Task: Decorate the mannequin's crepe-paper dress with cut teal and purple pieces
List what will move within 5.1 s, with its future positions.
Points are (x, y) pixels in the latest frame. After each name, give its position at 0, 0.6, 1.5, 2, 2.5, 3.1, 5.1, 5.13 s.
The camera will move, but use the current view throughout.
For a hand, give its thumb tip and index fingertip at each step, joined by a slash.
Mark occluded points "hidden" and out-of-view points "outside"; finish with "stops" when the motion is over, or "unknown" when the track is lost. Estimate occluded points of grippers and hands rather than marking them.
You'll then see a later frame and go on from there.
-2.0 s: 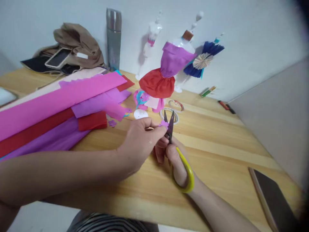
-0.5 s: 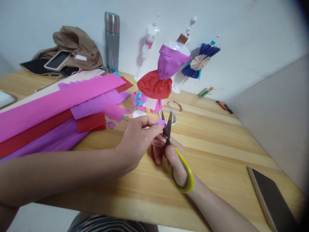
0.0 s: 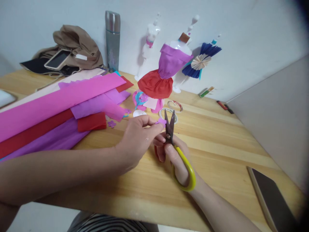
scissors with yellow and red handles: (170, 141) (196, 135) (198, 133) (196, 132) (190, 133) (193, 133) (172, 144) (172, 144)
purple paper flower: (162, 122) (169, 136) (170, 137) (170, 137) (167, 141) (169, 137) (165, 131) (165, 131)
left hand: (164, 124)/(162, 133) (170, 139)/(167, 147) (170, 140)/(166, 144) (169, 144)/(170, 140) (167, 142)/(164, 144) (174, 141)/(166, 143) (165, 134)/(162, 135) (166, 134)/(162, 136)
right hand: (164, 143)/(159, 146) (169, 138)/(176, 127) (176, 136)/(178, 126) (171, 134)/(177, 124) (167, 138)/(171, 126) (170, 135)/(175, 126) (174, 150)/(154, 148) (174, 150)/(154, 148)

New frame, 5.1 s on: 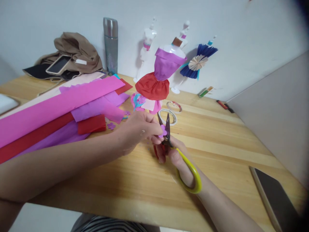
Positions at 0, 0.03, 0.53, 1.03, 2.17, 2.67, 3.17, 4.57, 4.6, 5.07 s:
scissors with yellow and red handles: (169, 144) (169, 144) (169, 144) (168, 145) hidden (170, 142) hidden (170, 142) (170, 142) (179, 134)
left hand: (164, 135)/(160, 136) (164, 135)/(160, 136) (161, 133)/(159, 136) (160, 132)/(159, 136) (164, 131)/(163, 134) (162, 129)/(162, 131) (163, 127)/(162, 130) (164, 130)/(163, 132) stops

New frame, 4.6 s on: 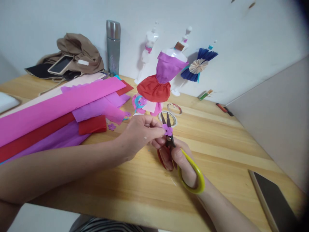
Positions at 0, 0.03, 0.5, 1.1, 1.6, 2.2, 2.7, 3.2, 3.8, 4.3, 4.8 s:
scissors with yellow and red handles: (171, 144) (172, 144) (179, 136) (175, 145) (190, 149) stops
purple paper flower: (168, 130) (168, 130) (167, 131) (163, 141) (151, 147) (121, 152) stops
teal paper leaf cutout: hidden hidden hidden hidden (129, 140) (129, 140) (126, 140) (150, 124) (151, 126) (155, 128) (151, 131)
teal paper leaf cutout: hidden hidden hidden hidden hidden hidden hidden hidden (147, 123) (136, 123) (124, 133)
left hand: (165, 132)/(164, 133) (165, 132)/(164, 134) (166, 133)/(162, 135) (160, 142)/(158, 143) (155, 141)/(154, 143) (166, 79)/(147, 111) (157, 81)/(143, 102) (140, 125)/(138, 127) (141, 124)/(141, 126) (130, 125)/(128, 125) (121, 132)/(120, 132)
right hand: (172, 147)/(157, 149) (173, 147)/(158, 149) (167, 135)/(172, 135) (172, 137)/(171, 139) (147, 149)/(154, 155) (132, 151)/(122, 148) (130, 138)/(128, 142) (149, 124)/(152, 129) (152, 122)/(156, 131) (157, 120)/(159, 127) (149, 124)/(153, 129)

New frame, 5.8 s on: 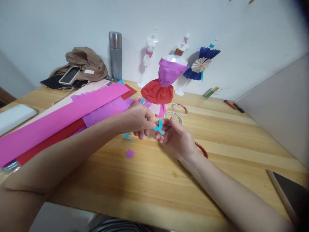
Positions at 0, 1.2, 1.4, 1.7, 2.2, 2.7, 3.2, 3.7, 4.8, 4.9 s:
teal paper leaf cutout: (159, 128) (158, 134) (154, 135) (161, 122) (165, 121) (165, 120) (170, 109) (166, 108) (163, 110) (164, 110)
left hand: (153, 129)/(149, 130) (148, 123)/(141, 127) (148, 129)/(141, 130) (163, 134)/(159, 135) (167, 126)/(166, 127) (169, 128)/(165, 128) (161, 129)/(160, 125) (163, 122)/(158, 121) (163, 120)/(156, 121) (163, 119)/(157, 121)
right hand: (164, 118)/(158, 124) (157, 136)/(157, 136) (153, 135)/(156, 135) (160, 121)/(166, 123) (165, 122)/(168, 125) (166, 123)/(168, 125) (169, 110)/(173, 111) (163, 110)/(171, 110) (164, 106)/(170, 108) (169, 104)/(173, 107)

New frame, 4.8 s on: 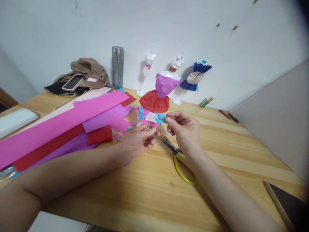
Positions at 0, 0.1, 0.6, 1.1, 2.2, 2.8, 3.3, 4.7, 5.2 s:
teal paper leaf cutout: (161, 119) (161, 119) (158, 124) (163, 127) (160, 118) (160, 117) (161, 117) hidden (148, 102)
left hand: (161, 128)/(154, 129) (161, 127)/(155, 129) (162, 127)/(157, 130) (160, 128)/(154, 131) (159, 127)/(155, 133) (158, 119)/(151, 123) (159, 120)/(154, 125) (158, 116)/(148, 120) (157, 121)/(150, 125)
right hand: (161, 115)/(167, 118) (166, 114)/(170, 117) (161, 128)/(159, 127) (164, 126)/(161, 128) (158, 115)/(163, 124) (161, 115)/(168, 126) (162, 114)/(166, 123) unknown

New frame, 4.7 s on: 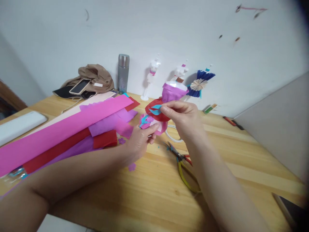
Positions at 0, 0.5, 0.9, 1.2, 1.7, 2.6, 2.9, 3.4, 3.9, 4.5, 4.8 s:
left hand: (164, 122)/(154, 125) (163, 127)/(155, 131) (161, 124)/(159, 122) (153, 120)/(157, 119) (160, 124)/(159, 129) (165, 133)/(160, 131) (163, 126)/(157, 127) (165, 133)/(159, 132) (162, 137)/(160, 133) (158, 117)/(159, 127) (167, 129)/(161, 128)

